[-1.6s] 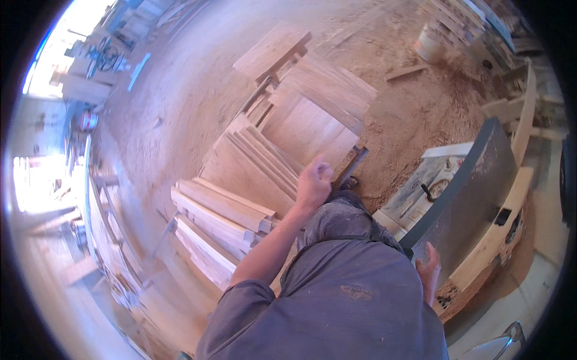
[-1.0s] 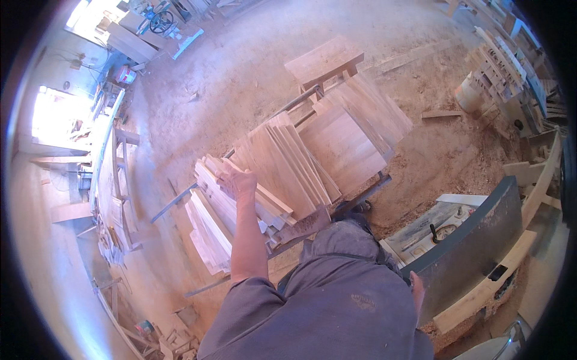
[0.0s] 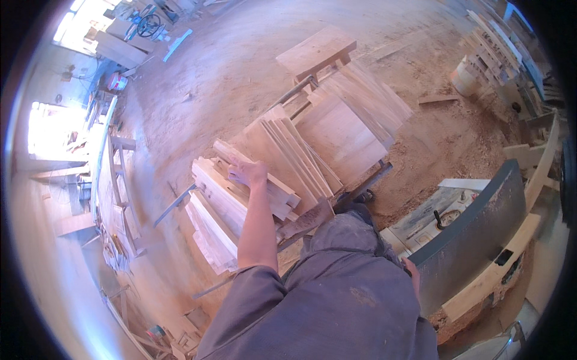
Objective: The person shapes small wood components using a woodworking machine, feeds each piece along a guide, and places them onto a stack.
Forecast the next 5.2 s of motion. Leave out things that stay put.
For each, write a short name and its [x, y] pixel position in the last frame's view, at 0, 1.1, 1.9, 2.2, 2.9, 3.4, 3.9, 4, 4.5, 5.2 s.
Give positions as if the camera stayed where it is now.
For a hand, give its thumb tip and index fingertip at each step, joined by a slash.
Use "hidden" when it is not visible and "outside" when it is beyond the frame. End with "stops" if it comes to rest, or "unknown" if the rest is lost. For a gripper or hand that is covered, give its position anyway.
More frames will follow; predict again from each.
short wooden rail with tenons and slot: [257, 174] [466, 195] [479, 248] [459, 274] [466, 280] [473, 273] [480, 268] [482, 266] [490, 253] [506, 241]
left hand: [260, 164]/[229, 160] [459, 178]/[444, 136] [481, 245]/[480, 244] [466, 269]/[465, 259] [471, 271]/[474, 255] [480, 263]/[482, 251] [487, 258]/[486, 254] [488, 256]/[488, 251] [496, 243]/[498, 238] [513, 231]/[512, 230]
right hand: [404, 269]/[403, 258] [461, 268]/[439, 226] [441, 271]/[456, 270] [426, 292]/[442, 291] [441, 292]/[451, 290] [451, 282]/[457, 280] [459, 276]/[464, 274] [461, 274]/[466, 272] [467, 261]/[475, 259] [492, 245]/[497, 243]

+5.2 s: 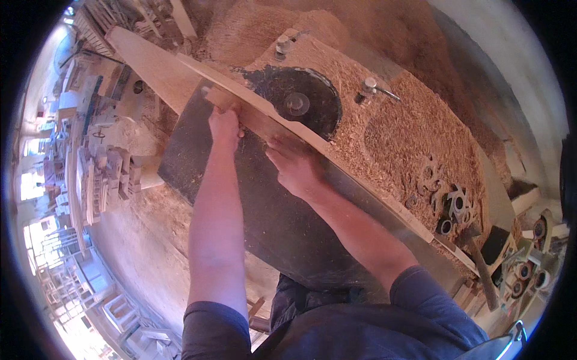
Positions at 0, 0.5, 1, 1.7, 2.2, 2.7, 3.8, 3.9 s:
short wooden rail with tenons and slot: [257, 122] [226, 103] [217, 125] [419, 306] [450, 317] [457, 300] hidden hidden
left hand: [234, 105]/[234, 103] [213, 93]/[204, 92] [231, 193]/[222, 187] [412, 304]/[412, 293] [404, 298]/[396, 276] [354, 307]/[344, 290] outside outside
right hand: [279, 164]/[271, 153] [244, 138]/[236, 129] [245, 176]/[241, 151] [407, 321]/[426, 303] [433, 323]/[457, 321] [441, 310]/[460, 304] [344, 311]/[328, 299] [349, 306]/[333, 294]

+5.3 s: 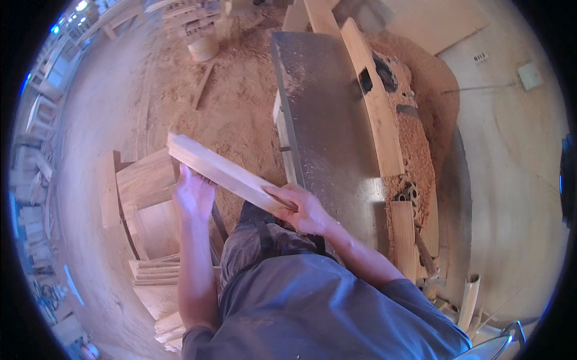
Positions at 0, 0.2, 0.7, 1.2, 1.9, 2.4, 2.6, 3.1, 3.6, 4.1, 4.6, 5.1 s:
short wooden rail with tenons and slot: [233, 177] [271, 165] [294, 146] [309, 156] [228, 142] [268, 117] [278, 124] [310, 147] [349, 147] [363, 160] [362, 148] [357, 137]
left hand: [182, 164]/[194, 153] [217, 135]/[224, 136] [245, 132]/[247, 135] [261, 138]/[259, 139] [181, 124]/[187, 124] [241, 102]/[270, 106] [275, 111]/[284, 112] [321, 159]/[322, 140] [352, 171]/[354, 147] [356, 162]/[372, 159] [364, 145]/[347, 132] [356, 129]/[345, 122]
right hand: [290, 210]/[280, 180] [322, 189]/[315, 164] [325, 150]/[319, 129] [346, 164]/[342, 143] [261, 150]/[262, 134] [299, 133]/[278, 142] [309, 146]/[286, 153] [338, 182]/[310, 182] [359, 199]/[352, 195] [358, 206]/[366, 192] [365, 191]/[368, 174] [360, 171]/[362, 157]

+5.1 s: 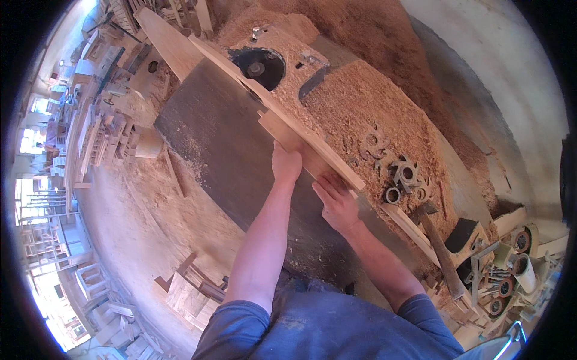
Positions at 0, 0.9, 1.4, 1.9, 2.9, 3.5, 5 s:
short wooden rail with tenons and slot: [305, 153] [284, 135] [264, 117] [249, 104] [219, 77] [230, 169] hidden
left hand: [298, 145]/[285, 142] [278, 129]/[267, 126] [257, 112]/[256, 108] [239, 94]/[239, 92] [209, 72]/[201, 73] [223, 188]/[222, 181] [248, 279]/[241, 267]
right hand: [326, 198]/[317, 185] [305, 175]/[296, 162] [283, 158]/[273, 143] [259, 137]/[252, 123] [213, 97]/[211, 88] [239, 195]/[240, 171] [383, 297]/[395, 280]

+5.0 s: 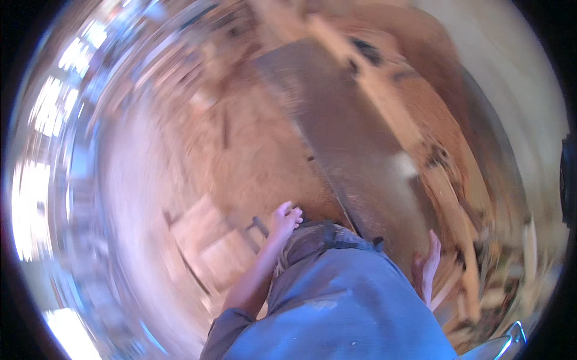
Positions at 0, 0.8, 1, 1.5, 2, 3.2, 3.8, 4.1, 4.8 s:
knotty wooden rail with tenons and slot: hidden [272, 348] [272, 348] [285, 349] [207, 316] [272, 193] [313, 153] [335, 141] [364, 144]
left hand: [299, 210]/[290, 202] [253, 330]/[247, 338] [257, 344]/[255, 357] [261, 358]/outside [186, 332]/[178, 311] [202, 166]/[222, 156] [294, 127]/[305, 128] [335, 142]/[341, 141] [371, 155]/[367, 143]
right hand: [418, 254]/[432, 234] [355, 212]/[339, 201] [357, 214]/[341, 203] [349, 221]/[335, 209] [272, 272]/[259, 258] [328, 228]/[316, 214] [347, 175]/[330, 176] [357, 165]/[351, 161] [397, 182]/[371, 181]

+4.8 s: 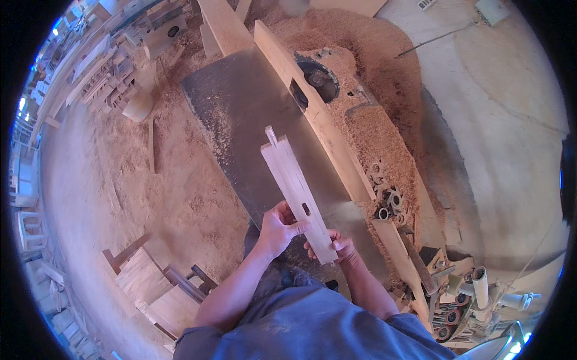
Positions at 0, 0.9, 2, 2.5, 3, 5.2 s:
knotty wooden rail with tenons and slot: [299, 198] [299, 187] [283, 214] [303, 181] [322, 171] [299, 135]
left hand: [308, 224]/[303, 206] [290, 197]/[265, 187] [240, 175]/[214, 180] [284, 182]/[266, 172] [317, 161]/[300, 147] [294, 122]/[288, 113]
right hand: [338, 247]/[309, 238] [322, 231]/[319, 211] [320, 249]/[310, 232] [324, 226]/[321, 206] [337, 213]/[334, 200] [309, 173]/[308, 160]

